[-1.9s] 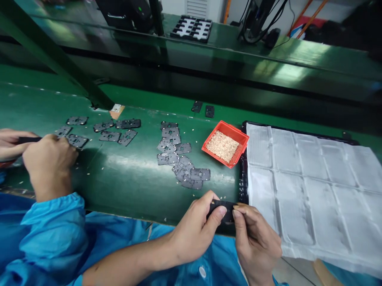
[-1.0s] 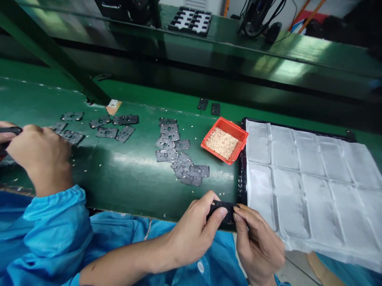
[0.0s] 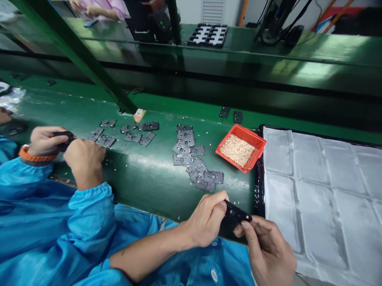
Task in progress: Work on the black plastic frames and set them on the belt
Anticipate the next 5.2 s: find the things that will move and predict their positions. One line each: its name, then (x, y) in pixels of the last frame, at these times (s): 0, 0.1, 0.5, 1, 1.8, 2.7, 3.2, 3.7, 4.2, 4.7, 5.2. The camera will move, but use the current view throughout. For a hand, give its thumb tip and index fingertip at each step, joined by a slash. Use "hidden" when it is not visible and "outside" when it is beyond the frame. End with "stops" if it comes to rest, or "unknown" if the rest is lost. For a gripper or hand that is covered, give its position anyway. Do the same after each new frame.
black plastic frame: (235, 217) (234, 217) (235, 218) (233, 220) (233, 219) (232, 218) (232, 217) (235, 217) (235, 220) (236, 225) (236, 230)
left hand: (224, 199)/(222, 214) (223, 201)/(222, 215) (223, 206)/(222, 217) (221, 201)/(220, 215) (224, 205)/(221, 217) (221, 208)/(220, 219) (221, 208)/(220, 220) (229, 214)/(228, 223) (227, 217)/(227, 223) (229, 222)/(227, 235) (230, 224)/(227, 238)
right hand: (244, 224)/(245, 222) (244, 225)/(246, 222) (245, 225)/(247, 221) (241, 226)/(244, 223) (243, 225)/(245, 221) (242, 221)/(244, 218) (242, 221)/(245, 217) (246, 217)/(243, 212) (247, 223)/(248, 217) (252, 231)/(248, 227) (253, 235)/(247, 227)

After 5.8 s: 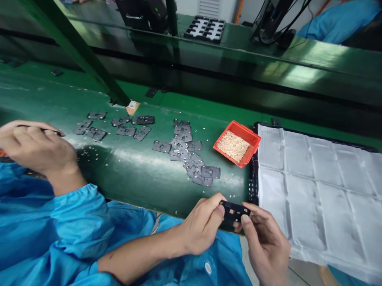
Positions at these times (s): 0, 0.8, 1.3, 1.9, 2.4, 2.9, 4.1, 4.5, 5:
black plastic frame: (233, 213) (228, 210) (225, 210) (222, 209) (222, 212) (217, 212) (194, 182) hidden hidden
left hand: (225, 204)/(224, 218) (220, 203)/(219, 217) (215, 203)/(216, 216) (212, 201)/(214, 213) (211, 201)/(212, 216) (206, 200)/(207, 215) (190, 184)/(191, 168) (191, 184)/(191, 176) (186, 190)/(191, 176)
right hand: (242, 217)/(244, 205) (238, 208)/(234, 206) (233, 208)/(231, 203) (231, 208)/(231, 202) (229, 210)/(228, 206) (224, 208)/(222, 204) (203, 182)/(192, 176) (197, 189)/(192, 179) (198, 188)/(188, 175)

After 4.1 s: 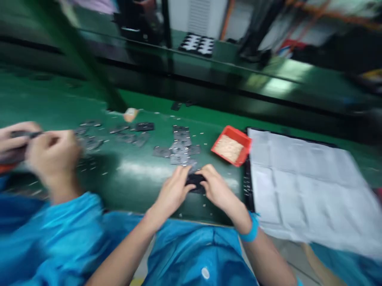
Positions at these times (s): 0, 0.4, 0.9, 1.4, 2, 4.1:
stack of black plastic frames: hidden (189, 184) (192, 183) (192, 181) (178, 168) (177, 185)
left hand: (191, 185)/(192, 169) (192, 185)/(192, 177) (189, 190)/(193, 177) (190, 185)/(191, 175) (172, 171)/(172, 169) (180, 174)/(179, 166)
right hand: (204, 181)/(194, 176) (199, 189)/(194, 179) (200, 187)/(190, 176) (198, 183)/(192, 179) (183, 157)/(176, 139) (190, 178)/(183, 171)

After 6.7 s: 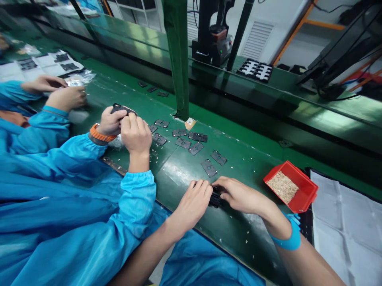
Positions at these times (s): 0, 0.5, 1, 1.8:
stack of black plastic frames: (215, 196) (221, 191) (209, 192) (208, 180)
left hand: (207, 193)/(209, 194) (211, 191)/(215, 186) (195, 190)/(203, 189) (198, 186)/(209, 167)
right hand: (223, 191)/(213, 186) (214, 159)/(217, 154) (206, 168)/(210, 162) (206, 180)/(201, 174)

